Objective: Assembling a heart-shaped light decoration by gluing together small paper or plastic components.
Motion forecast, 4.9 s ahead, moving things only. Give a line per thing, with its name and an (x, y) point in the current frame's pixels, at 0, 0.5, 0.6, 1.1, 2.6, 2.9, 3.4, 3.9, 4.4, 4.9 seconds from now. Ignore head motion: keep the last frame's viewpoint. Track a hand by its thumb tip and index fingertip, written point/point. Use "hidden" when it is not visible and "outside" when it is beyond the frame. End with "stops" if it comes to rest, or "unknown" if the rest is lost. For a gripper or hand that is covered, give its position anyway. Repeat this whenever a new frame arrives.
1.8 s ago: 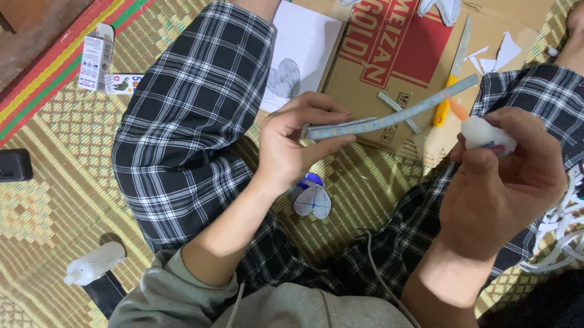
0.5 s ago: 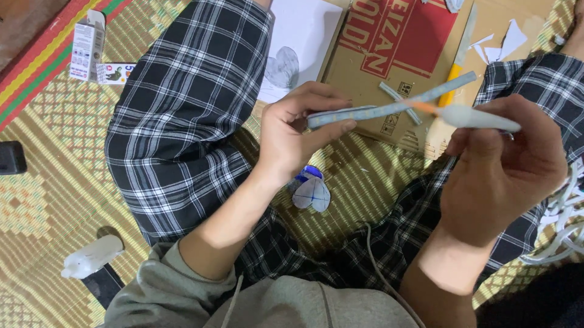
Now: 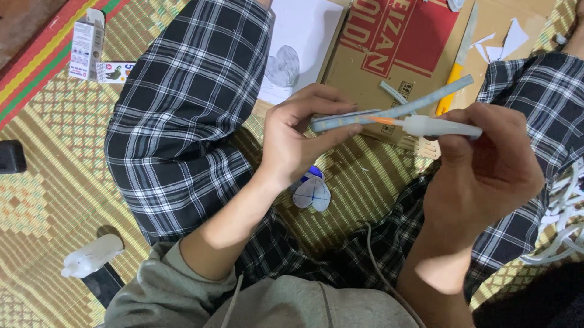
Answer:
small glue bottle with orange nozzle: (432, 127) (422, 129) (421, 129) (420, 130) (417, 133) (417, 133) (416, 134) (424, 132) (412, 136) (413, 137)
right hand: (442, 134)/(470, 111) (428, 135)/(456, 117) (428, 134)/(453, 118) (427, 134)/(452, 118) (427, 128)/(449, 130) (428, 127)/(448, 132) (432, 127)/(450, 135) (437, 129)/(456, 127) (424, 134)/(447, 134) (425, 132)/(445, 135)

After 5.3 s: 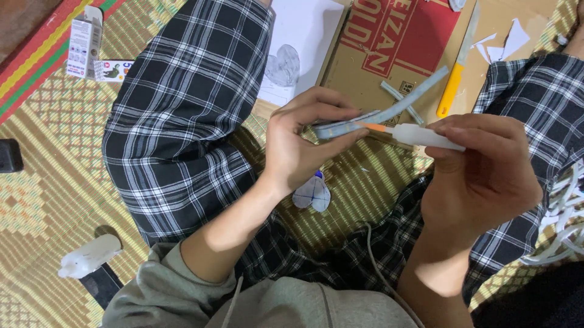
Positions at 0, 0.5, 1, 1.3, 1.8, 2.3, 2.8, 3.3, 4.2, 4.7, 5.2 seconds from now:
small glue bottle with orange nozzle: (419, 136) (419, 136) (419, 136) (419, 137) (423, 136) (434, 131) (434, 130) (434, 131) (434, 132) stops
right hand: (433, 131)/(454, 136) (428, 133)/(452, 136) (430, 130)/(453, 138) (432, 131)/(453, 139) (433, 134)/(458, 136) (447, 130)/(470, 128) (444, 126)/(469, 127) (449, 128)/(472, 130) (448, 131)/(470, 130) (446, 130)/(470, 130) (451, 131)/(477, 133)

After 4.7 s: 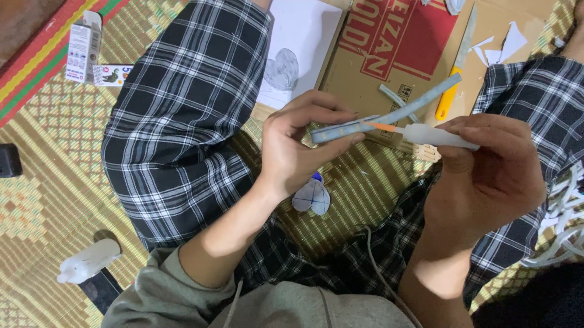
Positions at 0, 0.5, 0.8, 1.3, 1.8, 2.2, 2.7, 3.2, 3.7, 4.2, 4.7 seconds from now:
left hand: (356, 139)/(349, 125) (355, 139)/(348, 127) (356, 140)/(348, 126) (357, 140)/(349, 126) (356, 138)/(350, 125) (356, 139)/(348, 126) (356, 138)/(349, 126) (355, 139)/(347, 126) (356, 138)/(348, 120) (353, 139)/(345, 120) (348, 134)/(339, 118)

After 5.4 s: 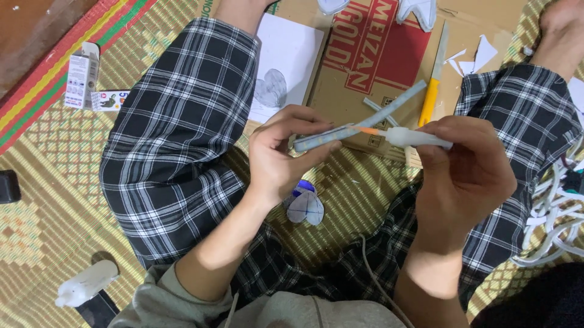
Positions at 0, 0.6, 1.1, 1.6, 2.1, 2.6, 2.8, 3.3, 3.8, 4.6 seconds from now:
LED strip with paper heart backing: (345, 132) (308, 93) (325, 111) (349, 129) (355, 135) (374, 133) (377, 129) (371, 126) (353, 122) (334, 135)
small glue bottle with orange nozzle: (410, 138) (377, 115) (374, 116) stops
left hand: (335, 148)/(325, 133) (301, 110)/(288, 96) (316, 121)/(308, 109) (337, 142)/(330, 125) (337, 145)/(331, 128) (346, 154)/(343, 139) (343, 152)/(340, 138) (345, 149)/(343, 137) (335, 139)/(329, 130) (337, 142)/(332, 133)
right hand: (419, 141)/(441, 136) (382, 118)/(388, 112) (347, 130)/(351, 111) (348, 138)/(349, 119) (351, 138)/(350, 128) (354, 148)/(358, 134) (354, 149)/(357, 132) (345, 144)/(351, 127) (401, 111)/(424, 121) (350, 127)/(354, 124)

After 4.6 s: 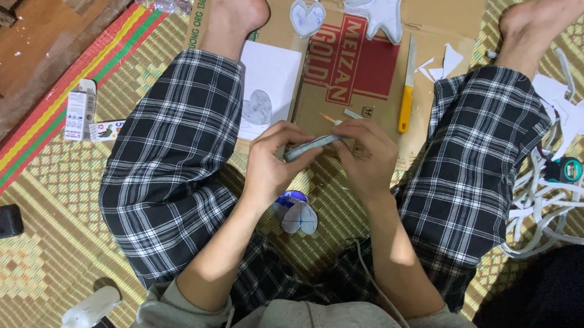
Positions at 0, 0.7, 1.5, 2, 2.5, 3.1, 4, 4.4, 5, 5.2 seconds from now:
LED strip with paper heart backing: (316, 143) (318, 141) (323, 150) (305, 119) (303, 108) (290, 113) (309, 135) (320, 142) stops
small glue bottle with orange nozzle: (340, 124) (340, 124) (340, 124) (340, 124) (346, 126) (337, 135) (371, 132) (359, 136) stops
left hand: (319, 149)/(313, 141) (317, 149)/(312, 139) (325, 162)/(323, 143) (286, 128)/(286, 115) (271, 119)/(277, 111) (288, 128)/(275, 113) (306, 149)/(295, 137) (317, 155)/(308, 140) stops
right hand: (330, 135)/(333, 132) (331, 136)/(332, 131) (324, 156)/(329, 144) (406, 120)/(409, 112) (342, 134)/(342, 121) (333, 144)/(334, 127) (390, 138)/(410, 118) (380, 141)/(399, 125) stops

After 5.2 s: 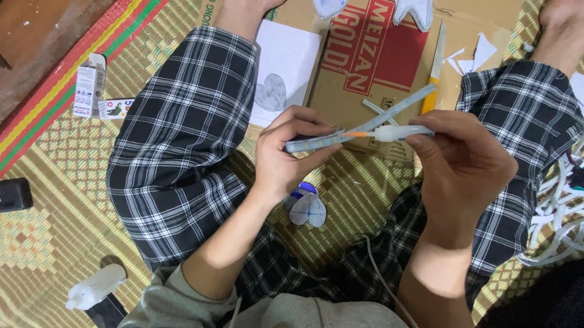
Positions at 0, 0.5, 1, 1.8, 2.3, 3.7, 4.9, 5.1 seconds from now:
LED strip with paper heart backing: (341, 137) (336, 132) (338, 131) (339, 135) (339, 135) (327, 122) (329, 122) (316, 128)
small glue bottle with orange nozzle: (397, 132) (391, 130) (389, 129) (389, 130) (386, 130) (418, 125) hidden hidden
left hand: (338, 150)/(328, 134) (336, 144)/(327, 130) (336, 144)/(327, 128) (336, 149)/(328, 131) (335, 149)/(328, 132) (326, 135)/(320, 120) (327, 134)/(313, 117) (329, 139)/(316, 120)
right hand: (409, 133)/(428, 119) (401, 132)/(420, 117) (399, 131)/(417, 116) (397, 129)/(415, 119) (397, 128)/(414, 122) (431, 126)/(442, 110) (347, 122)/(353, 113) (340, 123)/(342, 119)

